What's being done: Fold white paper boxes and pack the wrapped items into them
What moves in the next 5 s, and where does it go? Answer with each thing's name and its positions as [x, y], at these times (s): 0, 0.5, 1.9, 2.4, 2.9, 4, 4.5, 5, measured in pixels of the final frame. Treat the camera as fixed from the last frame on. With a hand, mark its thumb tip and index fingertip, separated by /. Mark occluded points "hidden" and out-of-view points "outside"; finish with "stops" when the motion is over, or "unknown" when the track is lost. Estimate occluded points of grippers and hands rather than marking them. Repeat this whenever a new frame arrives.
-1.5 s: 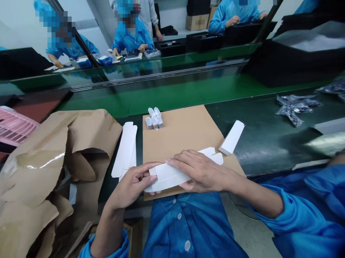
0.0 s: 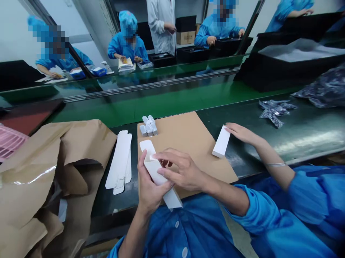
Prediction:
white paper box: [161, 177] [160, 187] [172, 186] [163, 196] [154, 180] [159, 169] [158, 166] [162, 170]
small wrapped item: [154, 128] [154, 128] [154, 128] [154, 128] [153, 128] [175, 138] [181, 157] [180, 158]
right hand: [160, 167]/[153, 155] [164, 143]/[165, 151] [165, 166]/[163, 162] [164, 167]/[158, 166] [151, 130]/[153, 123] [174, 141]/[178, 135] [188, 161]/[182, 153] [186, 166]/[175, 146]

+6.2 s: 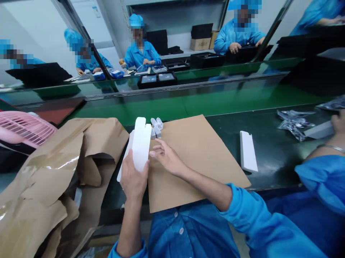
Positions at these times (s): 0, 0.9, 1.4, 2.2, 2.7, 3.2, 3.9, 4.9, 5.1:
white paper box: [141, 145] [177, 172] [185, 183] [168, 172] [171, 191] [174, 194] [173, 200] [172, 173] [170, 172]
left hand: [145, 160]/[128, 149] [155, 169]/[155, 164] [158, 180]/[162, 179] [178, 169]/[148, 147] [178, 184]/[169, 163] [181, 182]/[158, 156] [180, 183]/[168, 157] [171, 180]/[173, 166] [170, 177]/[170, 165]
right hand: [152, 154]/[156, 139] [179, 181]/[172, 156] [186, 183]/[177, 173] [174, 176]/[173, 150] [182, 140]/[179, 148] [172, 165]/[172, 160] [173, 173]/[169, 172] [159, 125]/[160, 122] [157, 123]/[158, 119]

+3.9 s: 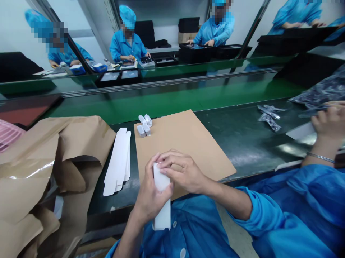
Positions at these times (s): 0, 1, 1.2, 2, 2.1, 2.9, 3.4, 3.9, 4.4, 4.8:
white paper box: [162, 196] [161, 169] [158, 168] [146, 168] [145, 168] [154, 169] [225, 141] stops
white paper box: hidden hidden hidden hidden hidden hidden [121, 152] [154, 161] [167, 165] [174, 171]
small wrapped item: [148, 120] [148, 120] [148, 118] [174, 130] [171, 149] hidden hidden hidden hidden hidden
left hand: [169, 178]/[156, 154] [162, 176]/[163, 162] [160, 173]/[160, 161] [146, 178]/[143, 163] [146, 177]/[142, 162] [159, 174]/[156, 159] [124, 158]/[113, 149] [154, 167]/[125, 151] [146, 167]/[147, 164] [150, 181]/[157, 170]
right hand: [161, 169]/[158, 169] [147, 121]/[148, 118] [146, 120]/[146, 116] [172, 139]/[171, 130] [176, 153]/[173, 144] [173, 161]/[171, 144] [225, 120]/[223, 116] [154, 164]/[149, 157] [168, 174]/[160, 157] [174, 178]/[161, 167]

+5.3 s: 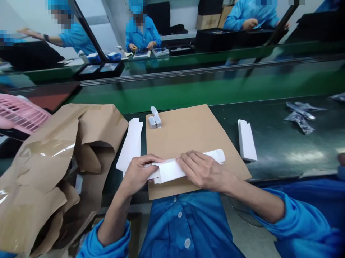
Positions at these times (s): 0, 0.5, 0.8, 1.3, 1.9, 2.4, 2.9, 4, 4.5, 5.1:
white paper box: [183, 167] [164, 151] [173, 169] [174, 183] [174, 183] [178, 186] [172, 185] [178, 156] [170, 154] [174, 160]
small wrapped item: [158, 121] [158, 121] [158, 121] [158, 121] [158, 121] [158, 121] [158, 121] [178, 132] [196, 150] [196, 152]
left hand: [159, 164]/[164, 161] [177, 157]/[142, 141] [176, 161]/[158, 140] [178, 170]/[171, 153] [179, 170]/[165, 144] [181, 170]/[170, 148] [174, 160]/[158, 143] [175, 162]/[176, 149] [164, 160]/[160, 150] [165, 165]/[162, 154]
right hand: [184, 164]/[177, 157] [178, 167]/[179, 151] [174, 162]/[169, 143] [176, 143]/[178, 147] [176, 156]/[173, 154] [176, 163]/[172, 154] [165, 155]/[161, 151] [181, 136]/[179, 130] [201, 156]/[200, 147] [199, 155]/[195, 146]

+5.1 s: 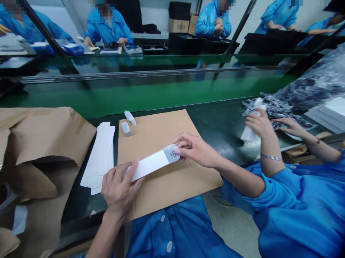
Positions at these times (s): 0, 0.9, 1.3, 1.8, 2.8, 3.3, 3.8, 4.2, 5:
white paper box: [148, 166] [144, 167] [213, 132] stops
white paper box: hidden hidden [101, 150] [97, 148] [160, 182] [163, 172] [161, 171] [142, 158] [145, 187]
left hand: [141, 171]/[137, 160] [146, 169]/[146, 156] [111, 157]/[95, 147] [98, 159]/[82, 151] [137, 189]/[142, 179] [142, 175]/[146, 170] [130, 172]/[133, 168] [161, 165]/[114, 152] [154, 178]/[145, 162]
right hand: [174, 156]/[171, 147] [169, 163]/[162, 141] [223, 123]/[218, 119] [157, 153]/[149, 146] [172, 175]/[165, 176] [170, 169]/[162, 160] [173, 164]/[164, 158] [160, 168]/[154, 152] [154, 138]/[153, 148]

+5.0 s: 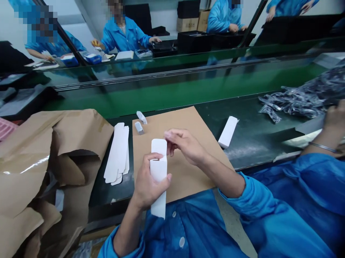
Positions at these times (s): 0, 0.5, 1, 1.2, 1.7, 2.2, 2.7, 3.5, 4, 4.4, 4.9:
white paper box: [158, 179] [158, 185] [158, 186] [161, 187] [161, 189] [157, 165] [158, 165] [157, 160] [157, 165] stops
small wrapped item: [142, 117] [142, 117] [142, 117] [142, 117] [142, 117] [141, 115] [170, 136] [179, 139] [178, 157] [174, 151] hidden
left hand: [166, 173]/[158, 157] [168, 169]/[142, 145] [165, 168]/[153, 149] [166, 170]/[156, 151] [167, 166]/[146, 141] [143, 148]/[129, 145] [159, 172]/[169, 159] [156, 166]/[157, 153] [158, 170]/[157, 155] [158, 171]/[155, 155] [157, 166]/[152, 155]
right hand: [166, 134]/[166, 144] [156, 157]/[158, 155] [157, 165]/[150, 158] [160, 166]/[153, 162] [157, 167]/[145, 159] [140, 114]/[144, 112] [179, 136]/[175, 128] [184, 142]/[178, 135] [180, 162]/[171, 152] [179, 158]/[168, 142] [174, 168]/[166, 147]

